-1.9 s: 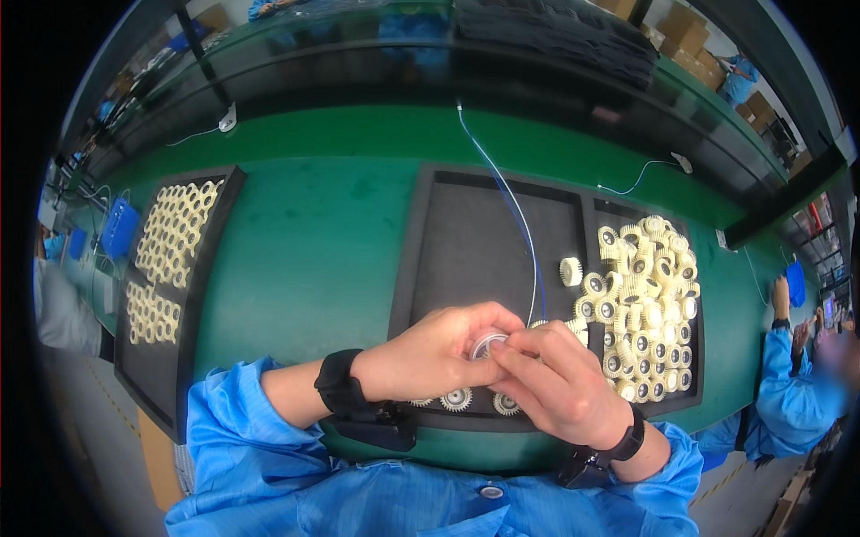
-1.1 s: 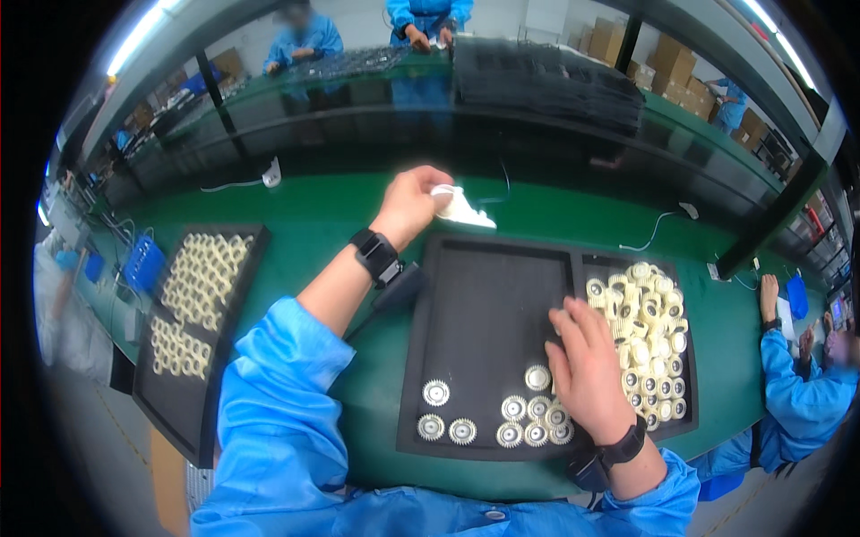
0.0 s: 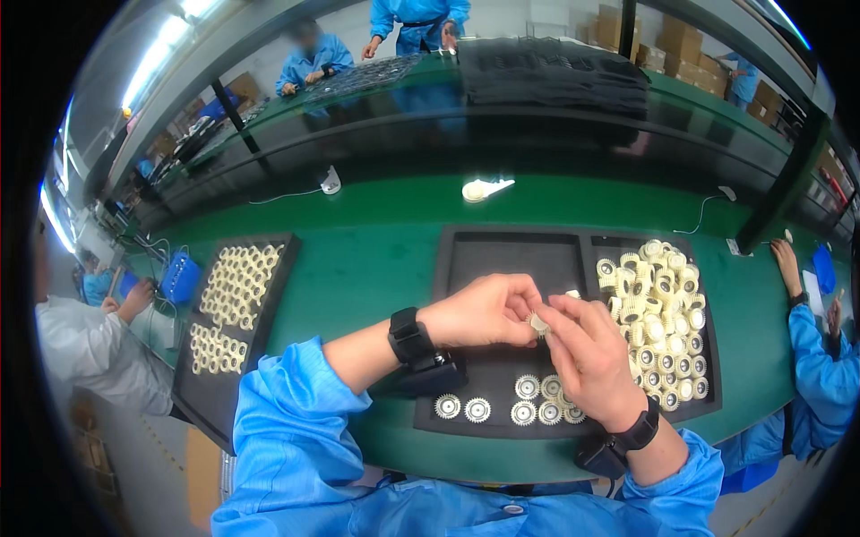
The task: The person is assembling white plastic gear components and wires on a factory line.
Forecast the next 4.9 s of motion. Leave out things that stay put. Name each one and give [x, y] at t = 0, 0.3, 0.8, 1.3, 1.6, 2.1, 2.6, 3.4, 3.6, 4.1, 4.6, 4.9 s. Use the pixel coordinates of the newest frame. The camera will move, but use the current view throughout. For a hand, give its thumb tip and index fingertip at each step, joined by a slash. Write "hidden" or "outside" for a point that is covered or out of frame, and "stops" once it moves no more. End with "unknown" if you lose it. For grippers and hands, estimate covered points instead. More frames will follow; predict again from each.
white plastic housing with wire: [331, 183] [331, 183] [347, 167] [372, 170] [392, 172] [470, 315] [481, 314] [464, 331] [463, 333] [441, 333] [421, 326] [397, 335]
cream plastic gear: [540, 322] [536, 330] [546, 339] [548, 337] [546, 337] [549, 326] [538, 330] [532, 345] [528, 349] [539, 348] stops
left hand: [533, 336]/[540, 316] [530, 336]/[541, 309] [374, 186]/[349, 166] [391, 179]/[374, 171] [410, 187]/[404, 179] [510, 338]/[517, 287] [516, 361]/[521, 308] [526, 383]/[525, 327] [525, 386]/[527, 329] [531, 386]/[537, 319] [533, 374]/[536, 312] [540, 376]/[546, 314]
right hand: [558, 335]/[549, 307] [541, 346]/[530, 314] [542, 354]/[543, 323] [549, 350]/[547, 315] [542, 352]/[543, 321] [547, 345]/[552, 307] [540, 350]/[538, 310] [533, 364]/[529, 326] [531, 368]/[530, 330] [538, 367]/[537, 327] [543, 359]/[538, 321] [542, 361]/[538, 328]

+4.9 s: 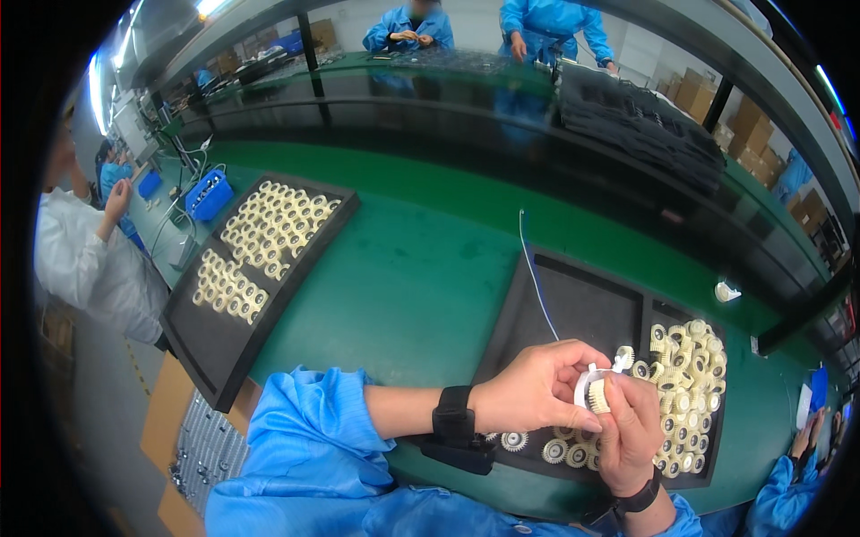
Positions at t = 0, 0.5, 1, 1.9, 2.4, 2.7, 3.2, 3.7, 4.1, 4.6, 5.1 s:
white plastic housing with wire: [589, 387] [594, 370] [589, 363] [465, 181] [602, 218] stops
cream plastic gear: [599, 395] [579, 376] hidden hidden hidden hidden hidden hidden hidden hidden hidden
cream plastic gear: [565, 428] [565, 428] [565, 428] [565, 428] [565, 428] [565, 428] [565, 428] [571, 421] [574, 396] [601, 409] [598, 406]
left hand: [596, 427]/[611, 369] [594, 390]/[608, 350] [580, 368]/[597, 333] [456, 192]/[451, 184] [555, 421]/[555, 400] [525, 458]/[535, 431] [530, 460]/[525, 438] [557, 438]/[556, 424] [565, 402]/[563, 405] [576, 398]/[568, 409] [582, 370]/[572, 383]
right hand: [597, 413]/[607, 382] [590, 410]/[592, 371] [618, 410]/[635, 363] [595, 411]/[602, 378] [569, 436]/[570, 419] [568, 443]/[571, 419] [568, 443]/[576, 419] [570, 436]/[576, 404] [572, 419]/[585, 376] [583, 426]/[599, 387] [590, 417]/[595, 385]

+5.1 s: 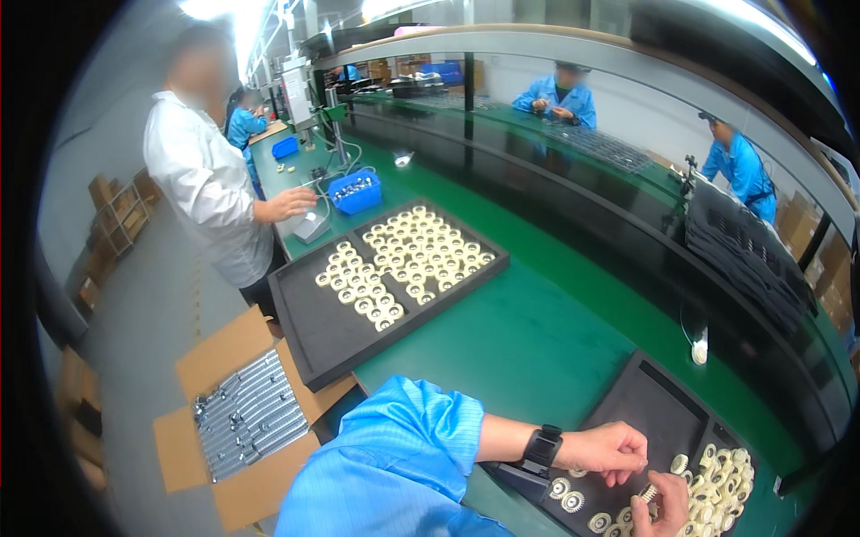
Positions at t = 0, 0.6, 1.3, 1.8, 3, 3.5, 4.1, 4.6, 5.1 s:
cream plastic gear: [648, 494] [641, 495] hidden hidden [667, 484] [668, 488] [664, 487] [658, 490] [653, 493]
cream gear with metal bearing: hidden hidden hidden [288, 252] hidden [401, 359] [448, 394] [376, 331] [342, 315]
left hand: [647, 462]/[634, 471] [643, 465]/[632, 473] [647, 470]/[640, 478] [648, 471]/[643, 479] [302, 274]/[293, 269] [382, 355]/[417, 343] [431, 388]/[465, 381] [382, 339]/[378, 319] [346, 323]/[340, 312]
right hand: [638, 501]/[652, 476] [634, 500]/[647, 476] [639, 497]/[650, 475] [638, 497]/[649, 475] [658, 491]/[673, 467] [657, 494]/[672, 469] [653, 495]/[669, 469] [652, 496]/[666, 472] [646, 498]/[660, 475]

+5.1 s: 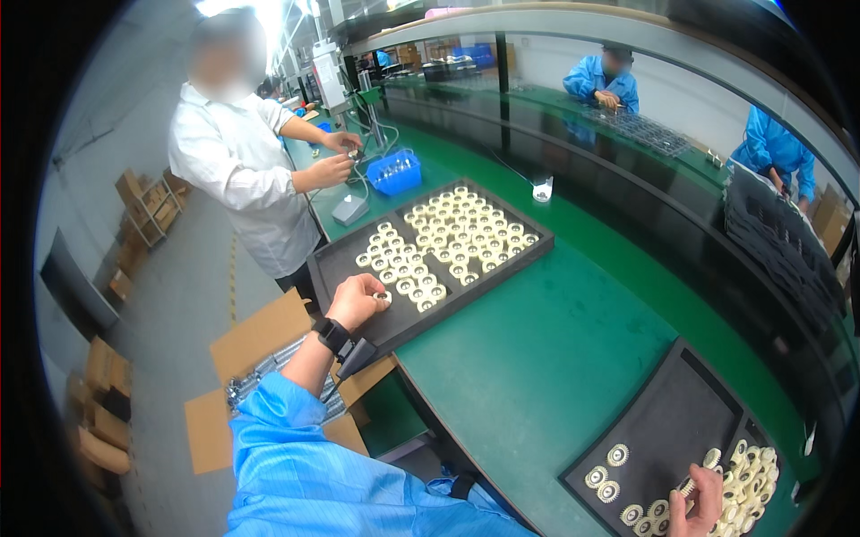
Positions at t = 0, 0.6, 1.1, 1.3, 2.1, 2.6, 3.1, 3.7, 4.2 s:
cream plastic gear: [687, 487] [684, 488] [686, 489] hidden hidden hidden [717, 459] [702, 461] [688, 465]
white plastic housing with wire: [543, 191] [543, 191] [543, 191] [581, 200] [659, 251] [695, 388] [690, 441] [737, 420] [723, 434]
left hand: [386, 305]/[380, 294] [557, 366]/[555, 338] [594, 248]/[576, 229] [585, 220]/[565, 200] [674, 275]/[666, 263] [696, 357]/[710, 366] [702, 410]/[706, 428] [684, 429]/[692, 435] [683, 455]/[685, 452]
right hand: [679, 492]/[695, 468] [676, 495]/[692, 470] [676, 498]/[694, 471] [677, 501]/[693, 475] [685, 493]/[701, 469] [689, 487]/[705, 462] [719, 469]/[737, 443] [700, 475]/[714, 444] [683, 480]/[697, 453]

